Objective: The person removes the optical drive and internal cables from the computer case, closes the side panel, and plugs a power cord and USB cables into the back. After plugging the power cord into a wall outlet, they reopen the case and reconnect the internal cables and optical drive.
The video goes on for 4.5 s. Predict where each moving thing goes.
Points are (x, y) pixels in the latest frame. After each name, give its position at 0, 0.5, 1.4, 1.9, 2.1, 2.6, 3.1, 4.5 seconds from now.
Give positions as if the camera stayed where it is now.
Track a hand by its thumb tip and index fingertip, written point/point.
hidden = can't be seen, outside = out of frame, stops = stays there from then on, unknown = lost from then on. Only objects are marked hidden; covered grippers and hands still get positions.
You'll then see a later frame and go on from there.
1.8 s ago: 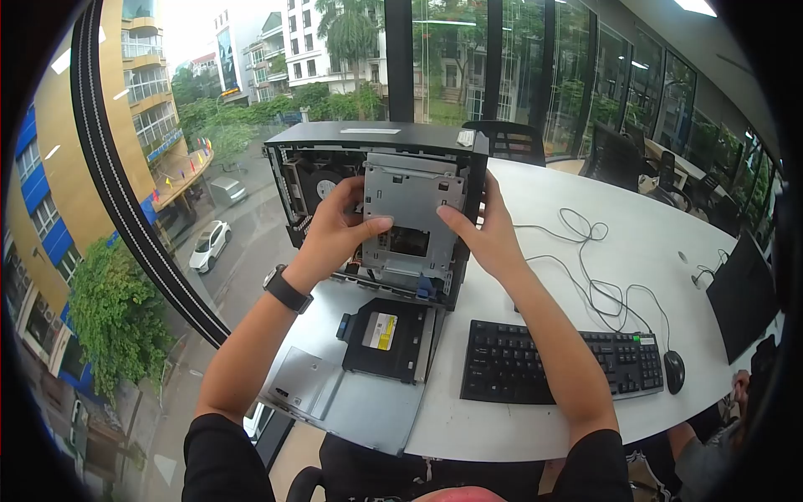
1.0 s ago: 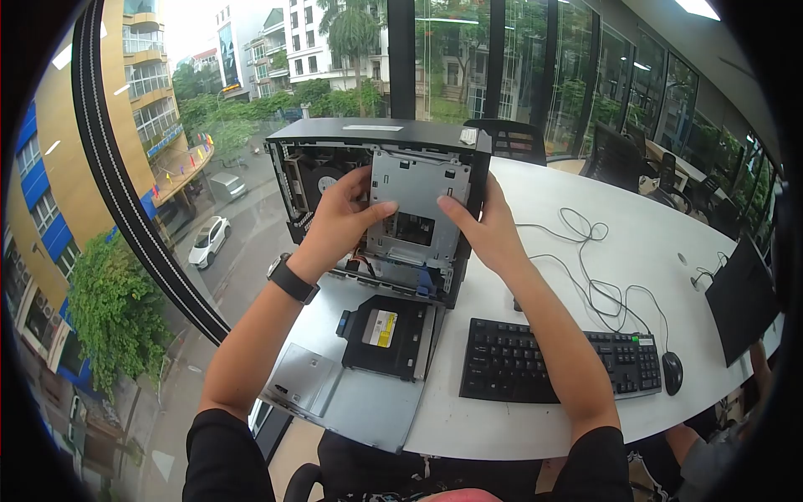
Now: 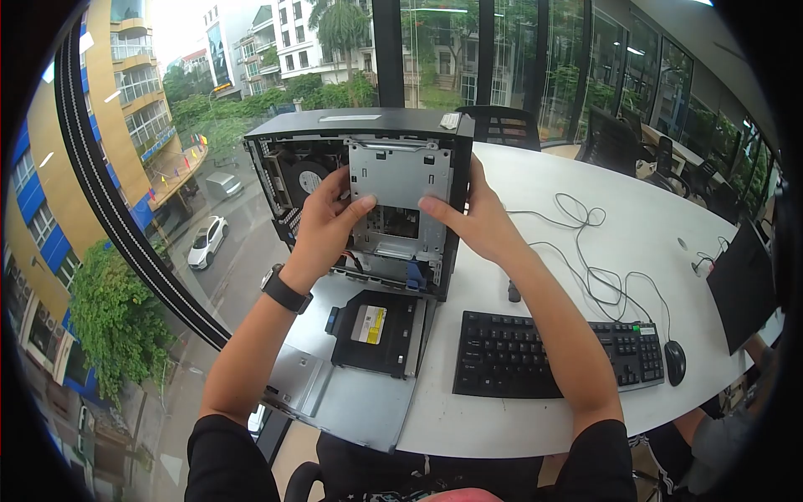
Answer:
black desktop computer case: (358, 195) (358, 195) (358, 195) (362, 199) (364, 199) (364, 202) (364, 202) (381, 189)
black optical drive with yellow label: (375, 331) (375, 331) (375, 331) (375, 331) (375, 331) (375, 331) (393, 335) (408, 198)
left hand: (371, 199)/(360, 167) (373, 192)/(364, 161) (363, 200)/(341, 136) (354, 184)/(359, 118) (355, 182)/(358, 119) (363, 220)/(362, 146) (390, 387)/(425, 305) (432, 254)/(441, 174)
right hand: (423, 200)/(457, 155) (420, 198)/(455, 156) (426, 211)/(456, 163) (427, 227)/(457, 168) (427, 224)/(458, 169) (438, 236)/(461, 171) (444, 248)/(461, 193) (444, 251)/(465, 196)

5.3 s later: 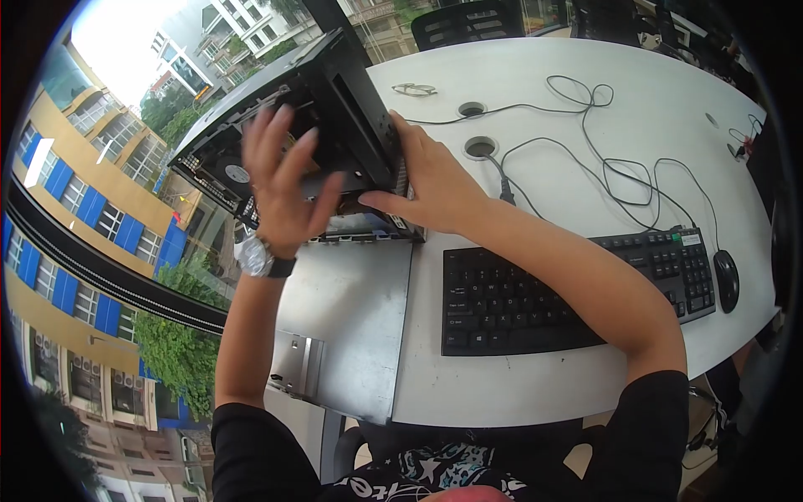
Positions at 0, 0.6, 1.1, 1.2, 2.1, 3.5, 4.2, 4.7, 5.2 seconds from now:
black desktop computer case: (304, 144) (313, 140) (281, 169) (281, 169) (279, 168) (288, 160) stops
orange SATA cable: (277, 216) (277, 216) (277, 216) (277, 216) (251, 212) (255, 208) (261, 200) stops
left hand: (335, 172)/(311, 128) (311, 167)/(287, 165) (228, 219)/(224, 218) (212, 232)/(206, 227) (225, 206)/(248, 177) (228, 214)/(249, 174) (221, 222)/(245, 177) stops
right hand: (362, 207)/(402, 115) (360, 228)/(403, 115) (385, 199)/(402, 107) (382, 188)/(377, 124) (261, 211)/(249, 205) (262, 207)/(256, 204) (270, 197)/(262, 193) stops

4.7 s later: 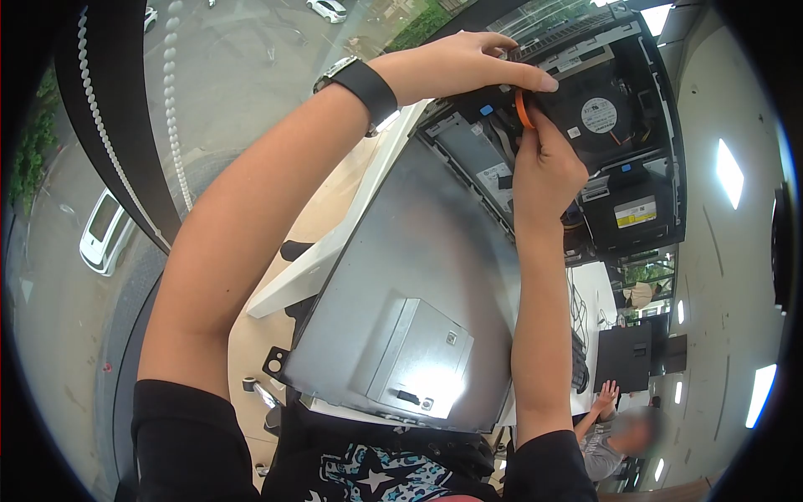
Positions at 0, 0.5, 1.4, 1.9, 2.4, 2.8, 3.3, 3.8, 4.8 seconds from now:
black desktop computer case: (580, 151) (581, 150) (582, 150) (582, 150) (582, 150) (582, 150) (572, 157) (577, 155) (558, 154)
computer side panel: (409, 301) (409, 301) (409, 301) (414, 294) (466, 303) (567, 191) (539, 165) (543, 165) (525, 170)
left hand: (551, 97)/(508, 52) (553, 99)/(510, 51) (465, 401)/(485, 239) (372, 443)/(415, 353) (524, 440)/(600, 319) (698, 165)/(726, 126) (706, 123)/(677, 110) (706, 117)/(671, 104) (685, 88)/(662, 93)
right hand: (531, 127)/(531, 109) (528, 121)/(526, 102) (550, 415)/(551, 378) (502, 438)/(500, 411) (587, 408)/(587, 383) (677, 280)/(704, 271) (689, 176)/(682, 189) (690, 160)/(682, 185) (630, 263)/(626, 223)

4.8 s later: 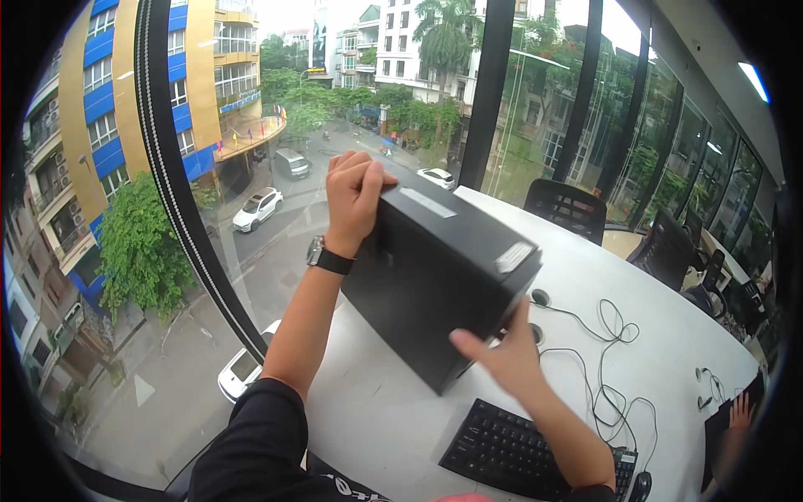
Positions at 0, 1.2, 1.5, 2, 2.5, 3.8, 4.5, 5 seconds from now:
black desktop computer case: (437, 270) (439, 278) (415, 298) (429, 292) (407, 250) (469, 273) (444, 270) (455, 297)
computer side panel: (412, 295) hidden hidden hidden (373, 266) hidden hidden hidden
left hand: (378, 164)/(389, 182) (491, 299)/(507, 273) (420, 258)/(419, 224) (450, 268)/(457, 234) (490, 307)/(488, 298) (441, 336)/(458, 330) (431, 314)/(448, 304) (392, 322)/(412, 320)
right hand: (456, 336)/(498, 297) (434, 252)/(415, 265) (540, 375)/(533, 374) (527, 320)/(519, 321) (495, 255)/(474, 258) (489, 251)/(463, 253) (496, 232)/(471, 232) (537, 268)/(515, 263)

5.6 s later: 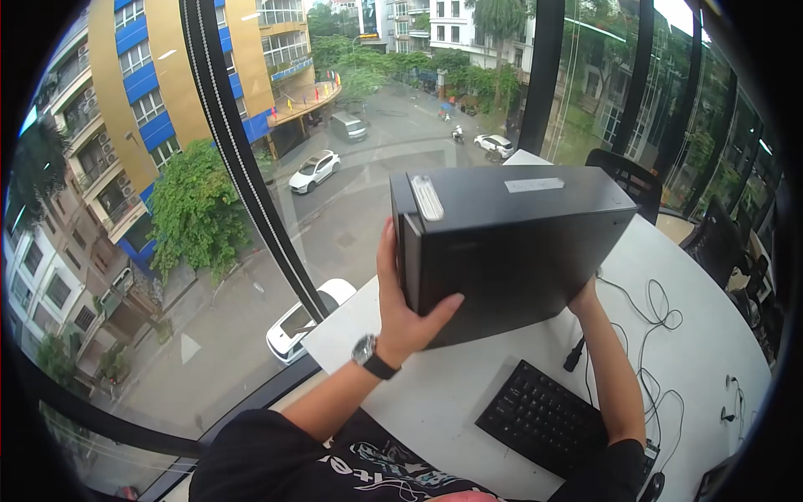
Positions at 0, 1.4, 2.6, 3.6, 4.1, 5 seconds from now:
black desktop computer case: (504, 251) (496, 227) (490, 232) (495, 227) (492, 229) (500, 217)
black power cord: (573, 356) (573, 356) (561, 355) (573, 336) (571, 334) (577, 336)
left hand: (455, 298)/(389, 231) (405, 195)/(426, 190) stops
right hand: (583, 251)/(562, 249) (597, 348)/(579, 335) (556, 364)/(569, 359) (561, 341)/(571, 332) (566, 339)/(574, 336) (576, 338)/(580, 339)

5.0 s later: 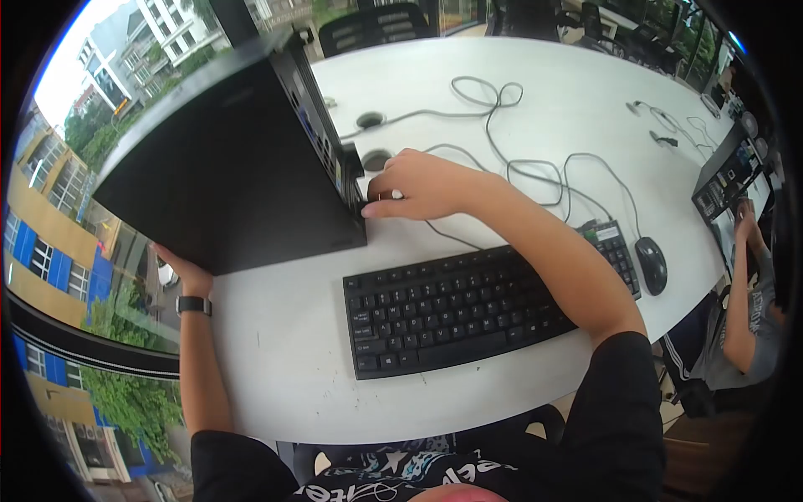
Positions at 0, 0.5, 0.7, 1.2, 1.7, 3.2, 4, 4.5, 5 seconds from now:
black desktop computer case: (238, 169) (271, 155) (250, 158) (235, 166) (226, 170) hidden (223, 174) (222, 174) (228, 172)
black USB cable: (489, 113) (489, 113) (490, 113) (489, 111) (493, 111) (518, 115) (492, 169) (483, 176) (491, 167)
left hand: (149, 243)/(162, 219) (175, 237)/(197, 212) (165, 238)/(192, 210) stops
right hand: (374, 209)/(389, 202) (324, 143)/(315, 132) (323, 141)/(315, 131) (333, 132)/(326, 122) (343, 122)/(336, 111) (367, 158)/(372, 152) (398, 139)/(416, 137) (366, 163)/(380, 157) (402, 96)/(410, 93)

